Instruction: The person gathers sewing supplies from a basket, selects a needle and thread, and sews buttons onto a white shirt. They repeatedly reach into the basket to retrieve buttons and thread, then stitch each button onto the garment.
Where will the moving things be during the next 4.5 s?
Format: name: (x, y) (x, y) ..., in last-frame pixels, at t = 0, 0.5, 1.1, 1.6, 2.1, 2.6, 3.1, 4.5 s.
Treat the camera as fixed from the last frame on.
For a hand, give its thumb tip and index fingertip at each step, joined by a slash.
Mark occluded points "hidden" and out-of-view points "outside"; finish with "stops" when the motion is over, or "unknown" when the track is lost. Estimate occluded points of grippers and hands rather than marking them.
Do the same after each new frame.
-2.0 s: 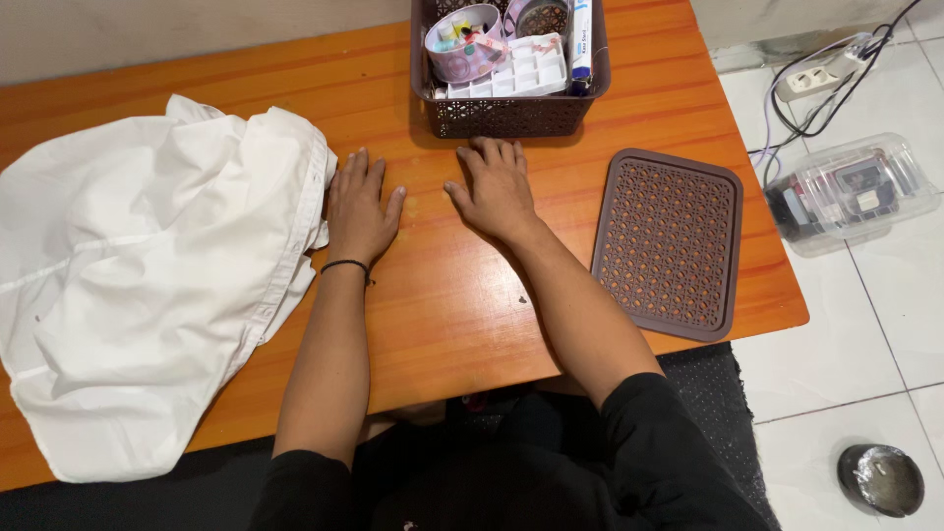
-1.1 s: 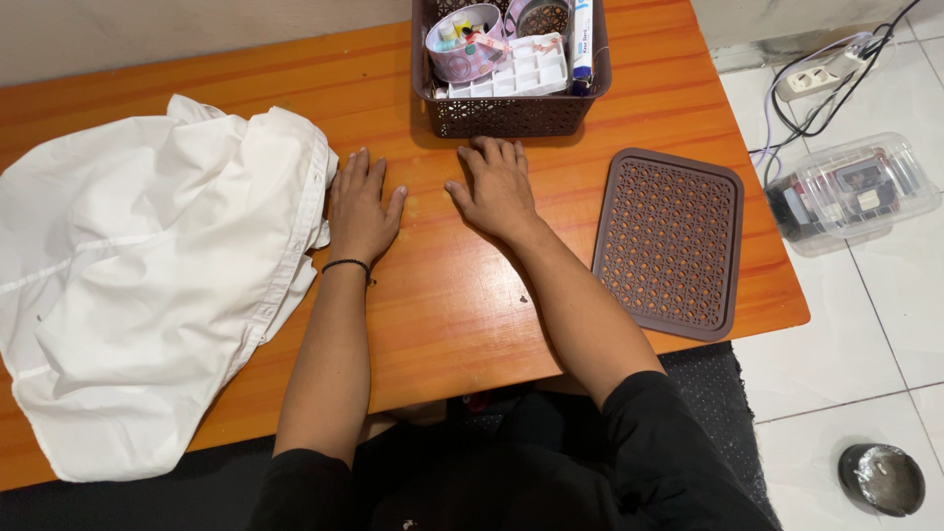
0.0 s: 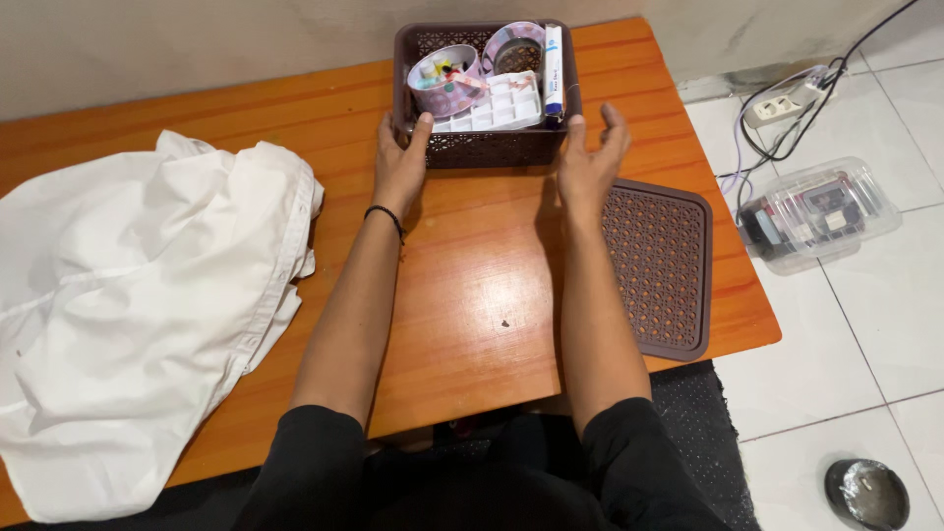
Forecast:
brown plastic basket: (487, 94) (455, 104) (438, 193) (443, 204) stops
round lilac tin of thread spools: (447, 81) (447, 81) (447, 81) (368, 151) (359, 125) (369, 123) (387, 127) (537, 156)
left hand: (427, 118)/(388, 113) (395, 170)/(386, 152) (380, 277)/(363, 241) (415, 251)/(396, 196) (391, 225)/(390, 217) (401, 254)/(408, 248) (407, 259)/(425, 249) (360, 258)/(341, 167)
right hand: (579, 117)/(605, 104) (552, 120)/(552, 113) (542, 192)/(543, 188) (546, 199)/(556, 175) (558, 200)/(566, 174) (508, 228)/(517, 192) (459, 260)/(465, 157) (526, 239)/(631, 147)

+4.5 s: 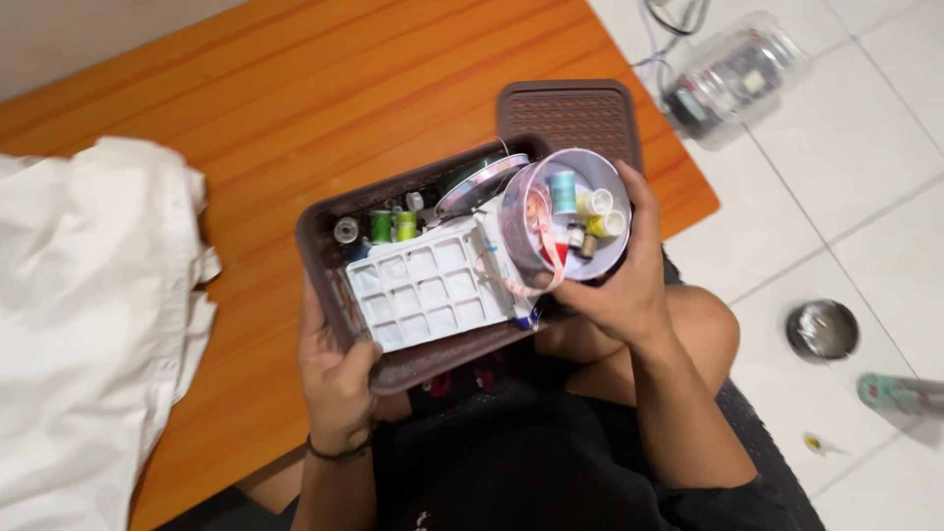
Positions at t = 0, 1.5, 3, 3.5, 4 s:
brown plastic basket: (435, 263) (587, 317) (428, 412) (418, 443) (417, 438)
round lilac tin of thread spools: (569, 217) (635, 352) (498, 386) (543, 250) (545, 275)
left hand: (372, 342)/(324, 254) (600, 377)/(643, 252) (367, 487)/(297, 408) outside/(271, 456) outside/(271, 456)
right hand: (540, 279)/(620, 168) (578, 416)/(685, 321) (502, 425)/(520, 303) (522, 304)/(569, 191) (526, 315)/(561, 221)

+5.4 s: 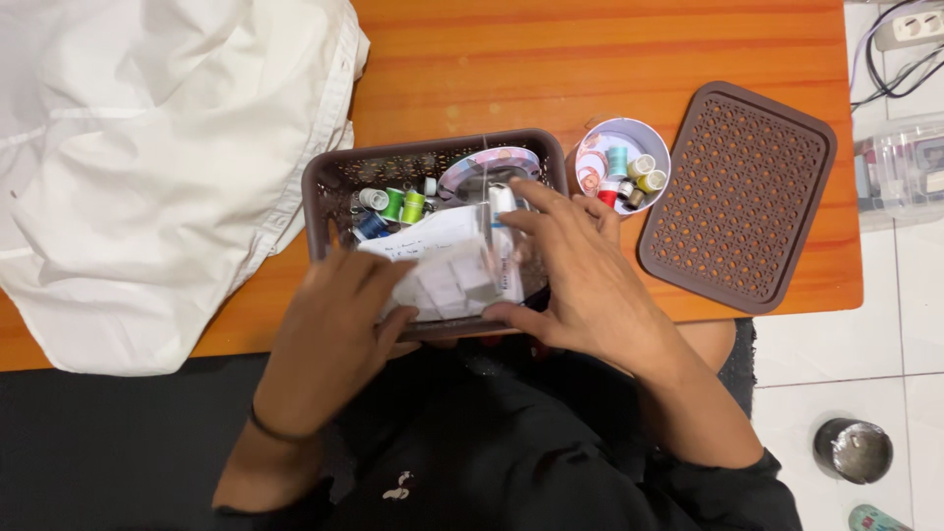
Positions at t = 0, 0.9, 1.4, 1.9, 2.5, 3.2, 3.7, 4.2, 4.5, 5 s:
white compartment tray with paper: (440, 277) (428, 282) (337, 151) (357, 146) (339, 148) (401, 184) (339, 163) (351, 171) (404, 216) (441, 258)
white and blue gauze box: (504, 240) (530, 245) (526, 237) (570, 257) stops
blue thread snips: hidden hidden hidden hidden (408, 254) (638, 178) (571, 113) (588, 147) stops
left hand: (410, 315)/(409, 265) (417, 294)/(399, 249) (334, 143)/(334, 106) (358, 135)/(349, 110) (338, 138)/(329, 113) (395, 198)/(360, 148) (335, 164)/(312, 134) (344, 170)/(323, 136) (387, 221)/(378, 171) (415, 263)/(426, 192)
right hand: (493, 319)/(506, 215) (525, 280)/(536, 203) (521, 245)/(539, 182) (462, 287)/(463, 282) (445, 269)/(451, 260) (692, 125)/(681, 132) (577, 82)/(588, 78) (547, 162)/(547, 144) (501, 257)/(504, 243) (683, 251)/(693, 235)

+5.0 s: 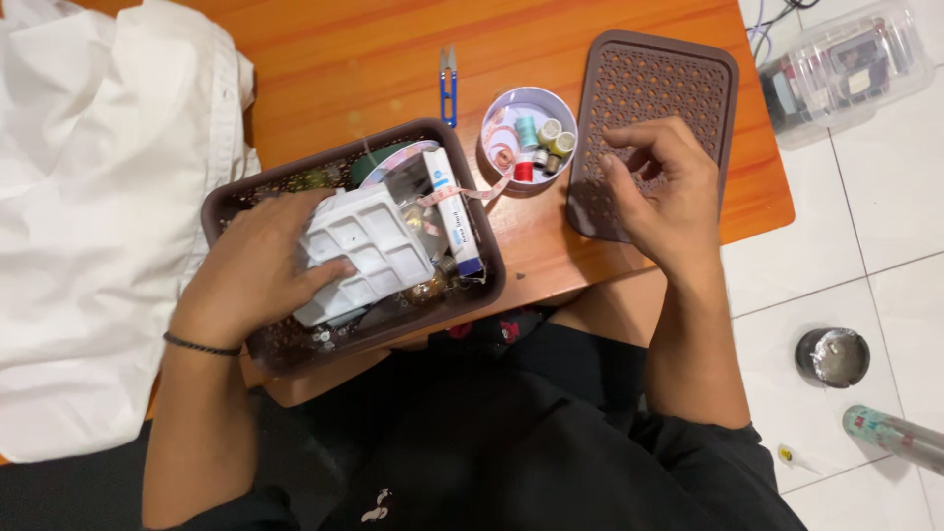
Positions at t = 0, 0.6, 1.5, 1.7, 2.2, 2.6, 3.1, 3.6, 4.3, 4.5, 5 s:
brown plastic basket: (356, 245) (356, 245) (356, 245) (356, 245) (356, 245) (356, 245) (356, 245) (356, 245) (373, 186) (378, 132) (468, 125)
needle with white thread: hidden hidden hidden hidden (483, 170) (359, 132) (245, 183) (209, 209) (177, 233) (136, 265) (247, 318)
left hand: (348, 266)/(331, 190) (373, 262)/(364, 173) (372, 286)/(364, 200) (367, 280)/(354, 205) (388, 225)/(364, 149) (354, 129)/(367, 112) (125, 76)/(155, 77) outside outside (5, 332)/(36, 322) (297, 301)/(293, 299)
right hand: (606, 158)/(610, 139) (541, 199)/(535, 172) (492, 194)/(472, 161) (453, 205)/(436, 183) (439, 169)/(424, 158) unknown

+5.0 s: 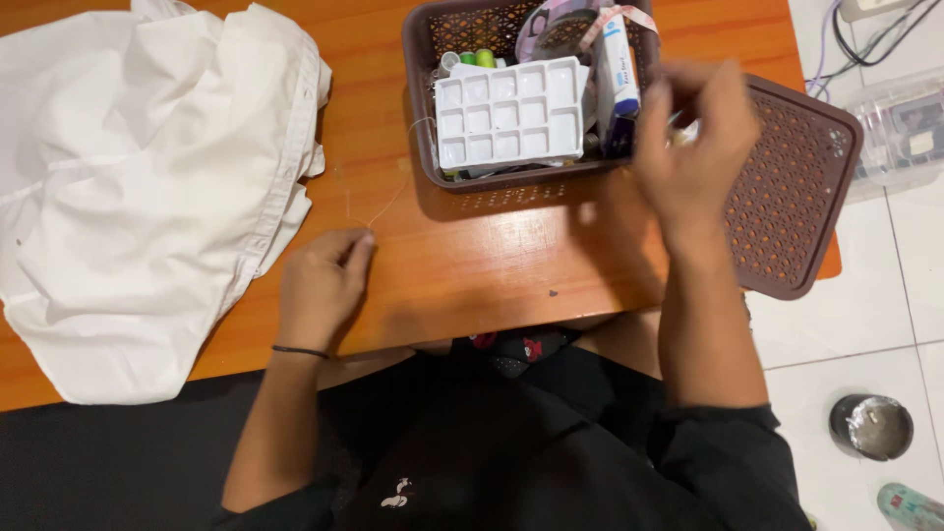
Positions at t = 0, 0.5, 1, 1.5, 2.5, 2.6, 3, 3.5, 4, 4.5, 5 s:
brown plastic basket: (533, 89) (533, 89) (533, 89) (533, 89) (533, 89) (533, 89) (533, 89) (521, 95) (513, 116) stops
needle with white thread: (381, 209) (373, 240) (373, 240) (373, 240) (373, 240) (373, 240) (373, 240) (373, 240) (373, 240) (327, 170) (340, 175)
white shirt: (150, 192) (150, 192) (191, 138) (151, 156) (119, 159) (123, 160) (79, 180) (56, 224) (91, 228) (89, 223) (49, 250)
left hand: (369, 239)/(365, 237) (267, 251)/(243, 224) (145, 268)/(139, 252) (285, 247)/(233, 186) (103, 246)/(91, 232) (100, 242)/(37, 220) (197, 206)/(141, 171) outside (116, 262)/(76, 247) (201, 313)/(173, 303) (280, 129)/(316, 153)
right hand: (659, 87)/(664, 78) (415, 242)/(408, 226) (355, 87)/(385, 42) (357, 45)/(396, 6) (236, 195)/(251, 150) (232, 171)/(246, 149) (161, 229)/(134, 212) (556, 169)/(560, 135) (495, 116)/(497, 92) (370, 89)/(374, 87) (453, 121)/(449, 121)

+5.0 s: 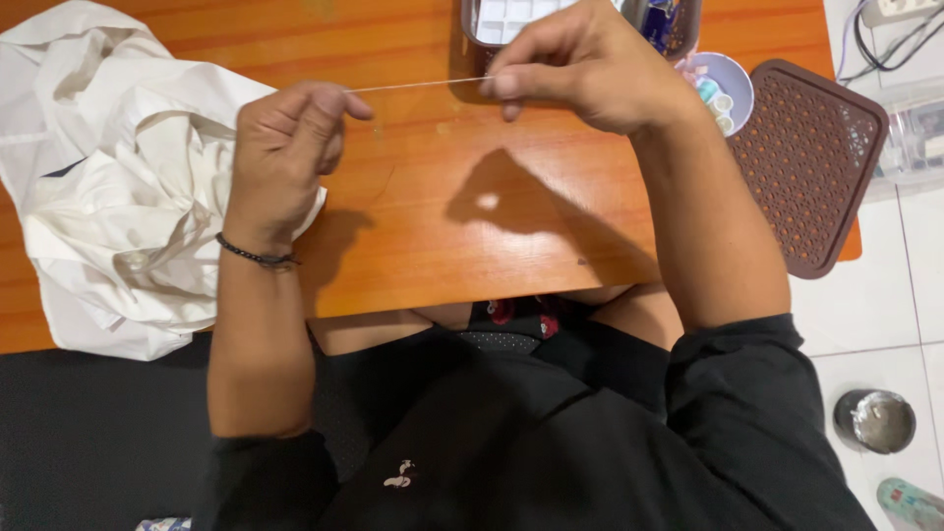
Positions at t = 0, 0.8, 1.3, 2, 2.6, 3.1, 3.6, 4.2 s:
needle with white thread: (420, 84) (428, 119) (493, 203) (619, 229) stops
white shirt: (133, 184) (133, 184) (133, 184) (133, 184) (176, 141) (208, 160) (217, 176) (167, 230)
left hand: (335, 96)/(367, 122) (316, 111)/(335, 129) (470, 197)/(476, 201) (435, 202)/(429, 171) (168, 223)/(55, 209) (207, 282)/(174, 258) (215, 245)/(207, 216) (83, 468)/(85, 462)
right hand: (498, 84)/(494, 85) (559, 135)/(544, 138) (507, 202)/(503, 202) (648, 161)/(683, 120) (350, 168)/(351, 139) (289, 305)/(288, 284) (285, 266)/(247, 260) (253, 171)/(197, 105)

